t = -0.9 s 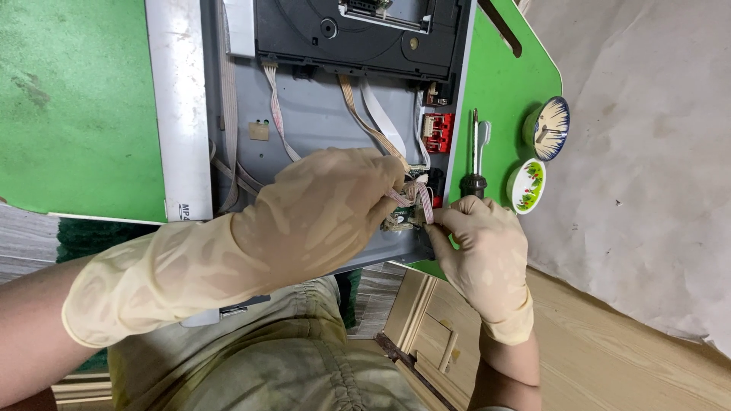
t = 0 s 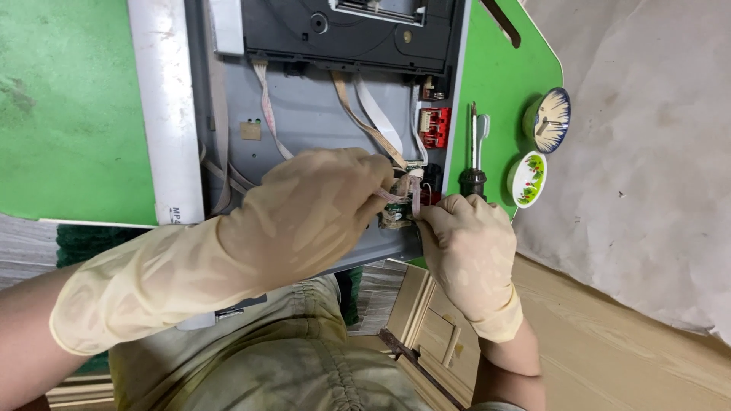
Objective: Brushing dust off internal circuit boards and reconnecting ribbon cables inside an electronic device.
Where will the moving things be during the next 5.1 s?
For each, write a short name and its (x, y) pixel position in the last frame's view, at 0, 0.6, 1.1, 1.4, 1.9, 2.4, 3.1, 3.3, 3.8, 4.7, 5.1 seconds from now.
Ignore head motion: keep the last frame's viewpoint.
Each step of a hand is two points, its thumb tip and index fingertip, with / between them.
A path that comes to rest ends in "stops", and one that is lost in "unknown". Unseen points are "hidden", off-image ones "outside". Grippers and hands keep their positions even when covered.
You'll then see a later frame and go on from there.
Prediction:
pink and white ribbon cable: (409, 192) (435, 219) (455, 237) (459, 237) (431, 230) (441, 213) (456, 187) (457, 180) (448, 169) (417, 166) (415, 164)
left hand: (387, 198)/(348, 194) (393, 242)/(410, 191) (423, 240)/(439, 224) (408, 231)/(426, 218) (372, 217)/(415, 206) (374, 212)/(408, 200) (432, 185)/(447, 144) (440, 174)/(439, 150) (437, 151)/(434, 151) (404, 142)/(395, 148) (399, 137)/(392, 137)
right hand: (418, 217)/(423, 216) (438, 239)/(437, 239) (423, 247)/(419, 261) (386, 264)/(389, 258) (410, 282)/(407, 261) (465, 265)/(468, 255) (454, 203)/(451, 205) (453, 206)/(452, 204) (446, 200)/(445, 193) (425, 192)/(429, 193) (429, 197)/(429, 193)

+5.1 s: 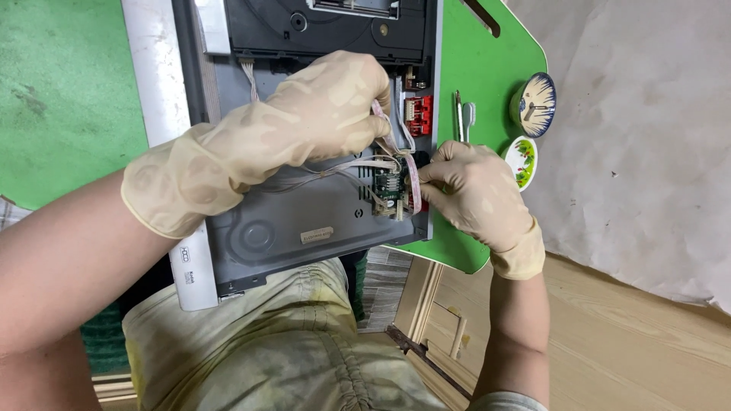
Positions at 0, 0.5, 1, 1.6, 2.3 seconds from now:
pink and white ribbon cable: (397, 152) (399, 151) (409, 89) (432, 109) (432, 109)
left hand: (382, 128)/(376, 128) (392, 129)/(373, 132) (428, 199)/(417, 171) (410, 179)/(428, 179) (416, 189)/(429, 179)
right hand: (417, 185)/(417, 181) (409, 181)/(411, 177) (425, 189)/(433, 186) (451, 202)/(457, 195) (444, 204)/(451, 189)

